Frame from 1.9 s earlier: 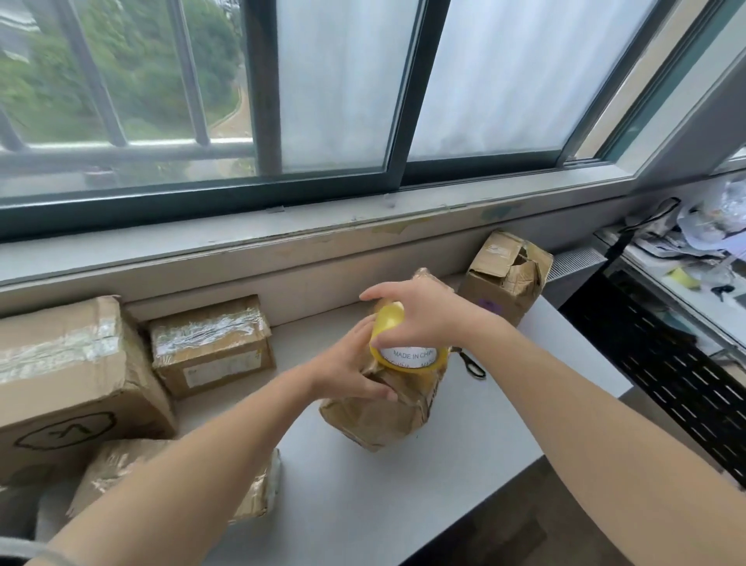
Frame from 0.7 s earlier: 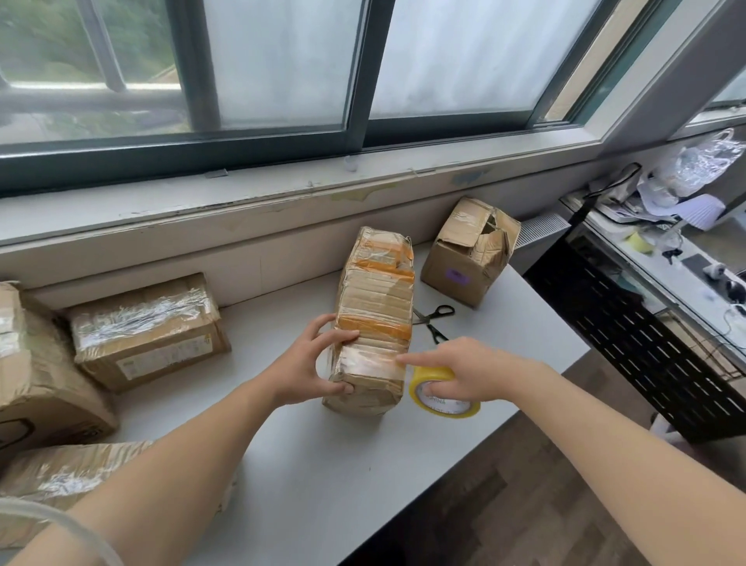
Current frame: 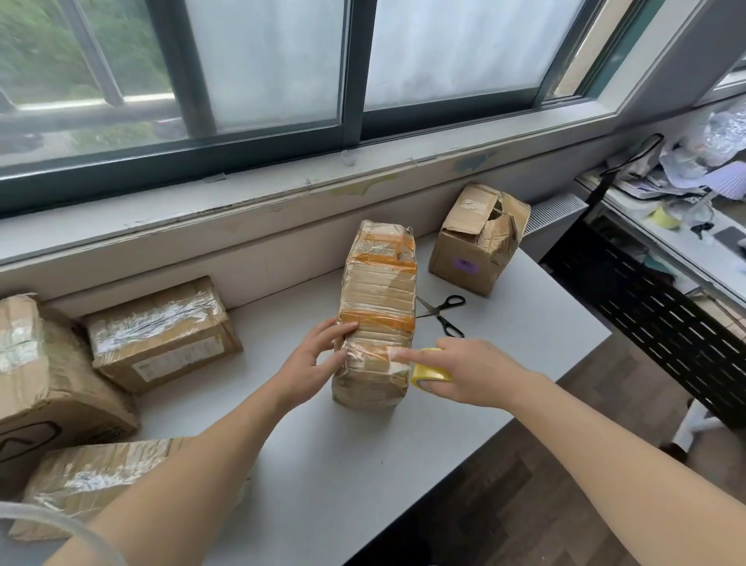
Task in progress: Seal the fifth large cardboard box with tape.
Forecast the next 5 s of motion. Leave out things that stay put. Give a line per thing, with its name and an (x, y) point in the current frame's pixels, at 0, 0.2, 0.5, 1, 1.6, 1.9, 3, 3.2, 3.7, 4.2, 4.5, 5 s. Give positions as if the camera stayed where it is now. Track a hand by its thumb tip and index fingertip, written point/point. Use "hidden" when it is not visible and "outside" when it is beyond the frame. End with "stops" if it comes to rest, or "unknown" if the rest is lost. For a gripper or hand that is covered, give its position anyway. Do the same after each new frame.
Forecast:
cardboard box with orange tape stripes: (378, 313) (376, 311) (376, 312) (384, 314) (382, 309) (356, 293) (373, 297) (374, 298) (364, 305) (346, 324) stops
yellowish roll of packing tape: (430, 368) (430, 368) (429, 372) (427, 388) (419, 387) (377, 351) (367, 352) (365, 350) (393, 372) (400, 411) (394, 412) (400, 406)
left hand: (345, 349)/(360, 325) (347, 354)/(358, 326) (350, 368)/(355, 323) (348, 372)/(356, 327) (350, 342)/(358, 335) (299, 323)/(289, 314) (349, 330)/(316, 289) (344, 332)/(317, 289) (321, 332)/(312, 318) (301, 357)/(297, 350) (331, 368)/(296, 335) (346, 371)/(305, 304)
right hand: (416, 374)/(393, 342) (418, 374)/(396, 343) (415, 376)/(394, 346) (417, 397)/(399, 362) (409, 391)/(393, 351) (372, 352)/(359, 301) (353, 368)/(371, 339) (351, 366)/(372, 341) (382, 380)/(364, 336) (382, 410)/(359, 370) (380, 413)/(357, 370) (388, 408)/(367, 363)

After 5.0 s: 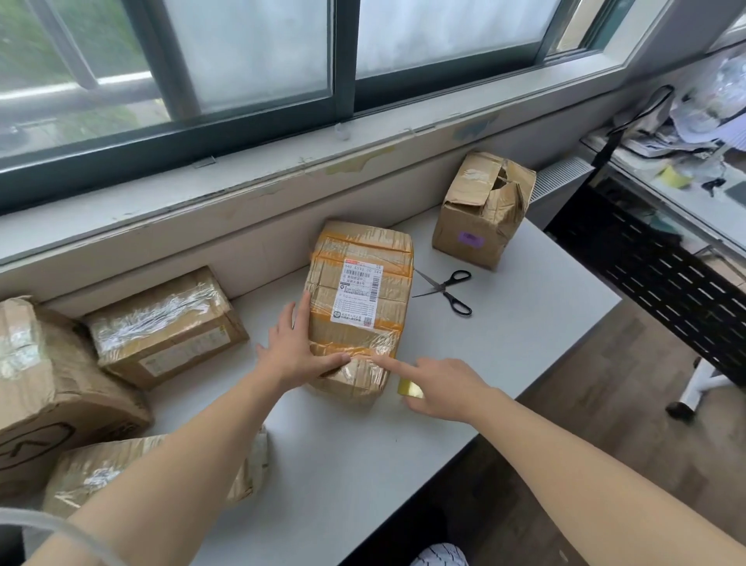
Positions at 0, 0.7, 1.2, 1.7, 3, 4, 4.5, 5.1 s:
cardboard box with orange tape stripes: (356, 306) (355, 302) (361, 276) (365, 279) (376, 295) (354, 297) (339, 304) (340, 299)
yellowish roll of packing tape: (410, 387) (442, 351) (386, 331) (377, 340) (474, 324) (419, 349) (414, 351) (393, 371)
left hand: (354, 356)/(307, 291) (388, 390)/(410, 332) (373, 366)/(362, 311) (390, 375)/(370, 302) (378, 347)/(368, 313) (369, 346)/(312, 320) (318, 372)/(290, 332) (348, 355)/(284, 314)
right hand: (398, 390)/(375, 347) (416, 353)/(404, 299) (370, 346)/(347, 291) (368, 359)/(347, 317) (436, 323)/(459, 312) (380, 358)/(385, 341) (371, 361)/(378, 344) (354, 370)/(386, 360)

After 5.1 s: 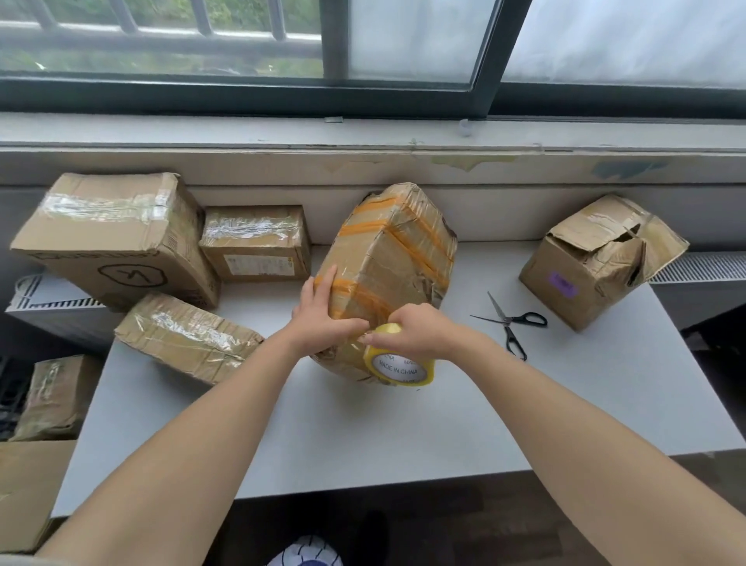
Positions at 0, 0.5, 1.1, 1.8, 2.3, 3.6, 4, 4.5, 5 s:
cardboard box with orange tape stripes: (387, 274) (383, 307) (383, 320) (385, 318) (380, 315) (359, 312) stops
yellowish roll of packing tape: (399, 358) (479, 388) (466, 404) (460, 403) (460, 391) (450, 371) (451, 372) (449, 379) (436, 387)
left hand: (368, 324)/(336, 266) (356, 329)/(343, 305) (350, 337)/(335, 322) (400, 383)/(377, 307) (407, 385)/(387, 310) (354, 394)/(357, 323) (360, 371)/(359, 328) (354, 391)/(360, 333) (383, 386)/(365, 320)
right hand: (363, 337)/(399, 346) (433, 362)/(475, 371) (425, 380)/(447, 369) (419, 379)/(439, 368) (420, 367)/(456, 383) (397, 360)/(437, 360) (390, 362)/(427, 354) (389, 369)/(428, 361) (379, 387)/(423, 374)

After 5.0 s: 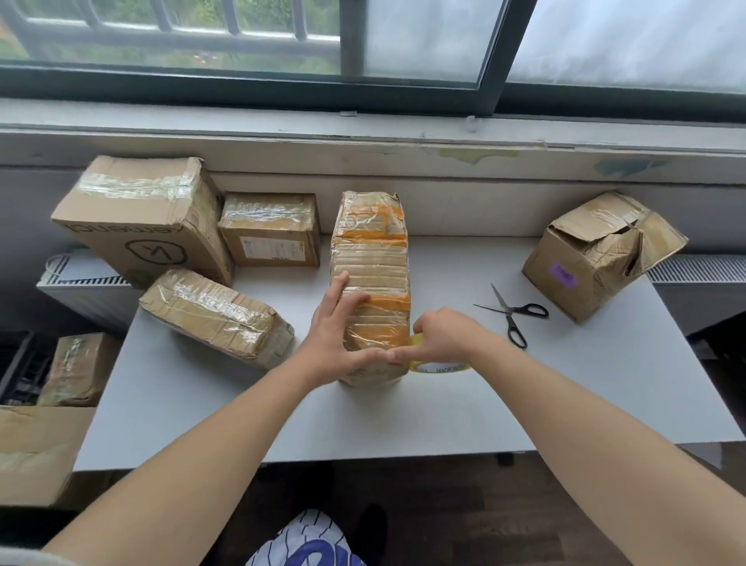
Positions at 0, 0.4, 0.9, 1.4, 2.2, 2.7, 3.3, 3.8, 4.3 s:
cardboard box with orange tape stripes: (372, 286) (372, 284) (372, 285) (378, 280) (383, 278) (395, 277) (396, 277) (393, 269) (406, 259)
yellowish roll of packing tape: (437, 359) (432, 361) (439, 357) (429, 358) (414, 365) (407, 358) (417, 374) (431, 362) (433, 367)
left hand: (387, 354)/(372, 295) (369, 357)/(369, 290) (355, 332)/(343, 275) (343, 296)/(354, 299) (362, 286)/(346, 318) (370, 275)/(359, 294) (365, 273)/(352, 286) (396, 300)/(327, 271) (396, 321)/(348, 256)
right hand: (383, 356)/(425, 350) (388, 351)/(414, 342) (402, 347)/(435, 350) (393, 347)/(422, 350) (376, 342)/(395, 343) (369, 333)/(389, 336) (383, 338)/(409, 352) (404, 344)/(418, 354) (399, 338)/(416, 352)

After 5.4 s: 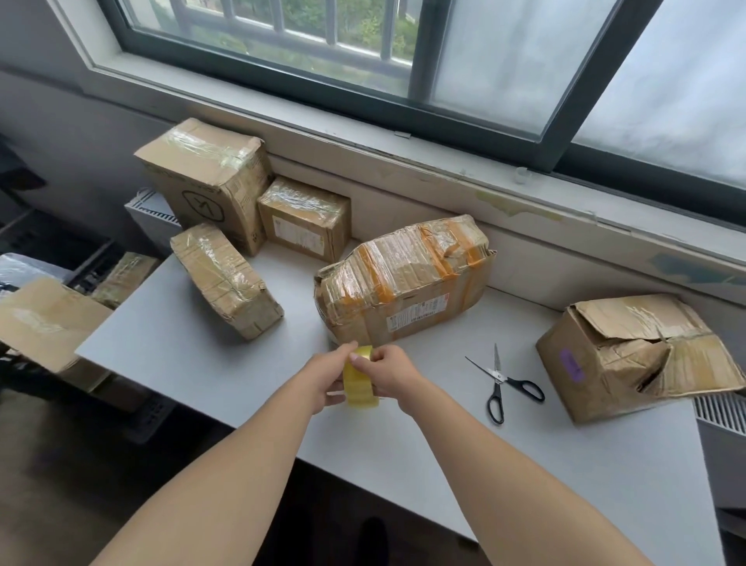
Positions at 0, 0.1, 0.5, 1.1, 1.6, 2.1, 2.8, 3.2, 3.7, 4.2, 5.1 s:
yellowish roll of packing tape: (360, 376) (360, 375) (370, 363) (356, 367) (375, 368) (360, 351) (353, 348) (323, 343) (328, 345) (318, 362) (321, 364)
black-handled scissors: (501, 378) (501, 378) (501, 378) (501, 378) (501, 378) (500, 379) (463, 393) (437, 400) (417, 371) (384, 329) (378, 316)
left hand: (356, 343)/(358, 364) (360, 341)/(359, 358) (369, 324)/(360, 345) (359, 330)/(353, 332) (381, 343)/(379, 337) (367, 324)/(366, 321) (364, 322)/(363, 318) (337, 316)/(340, 313) (345, 316)/(347, 315) (335, 332)/(337, 331) (336, 332)/(339, 330)
right hand: (347, 356)/(368, 368) (348, 356)/(369, 369) (401, 348)/(399, 360) (421, 364)/(420, 375) (453, 371)/(461, 374) (502, 398)/(523, 386) (480, 402)/(481, 404) (453, 417)/(456, 424) (409, 391)/(439, 397) (374, 338)/(410, 340) (363, 326)/(407, 320)

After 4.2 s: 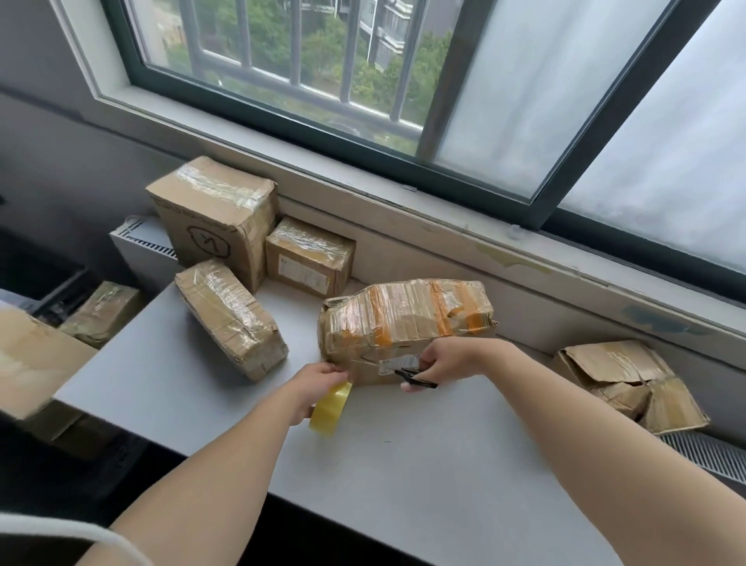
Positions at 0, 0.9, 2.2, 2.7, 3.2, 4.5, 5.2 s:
yellowish roll of packing tape: (331, 406) (334, 407) (333, 410) (333, 407) (330, 410) (306, 402) (313, 403)
black-handled scissors: (403, 373) (394, 360) (383, 354) (382, 353) (383, 356) (366, 367) (353, 357)
left hand: (350, 375)/(349, 374) (350, 375)/(351, 372) (349, 377)/(346, 376) (350, 375)/(347, 374) (348, 376)/(344, 377) (330, 368)/(330, 370) (328, 366)/(329, 369)
right hand: (400, 384)/(429, 385) (387, 371)/(423, 364) (376, 363)/(409, 356) (375, 362)/(410, 354) (379, 365)/(413, 352) (350, 370)/(394, 386) (337, 359)/(376, 374)

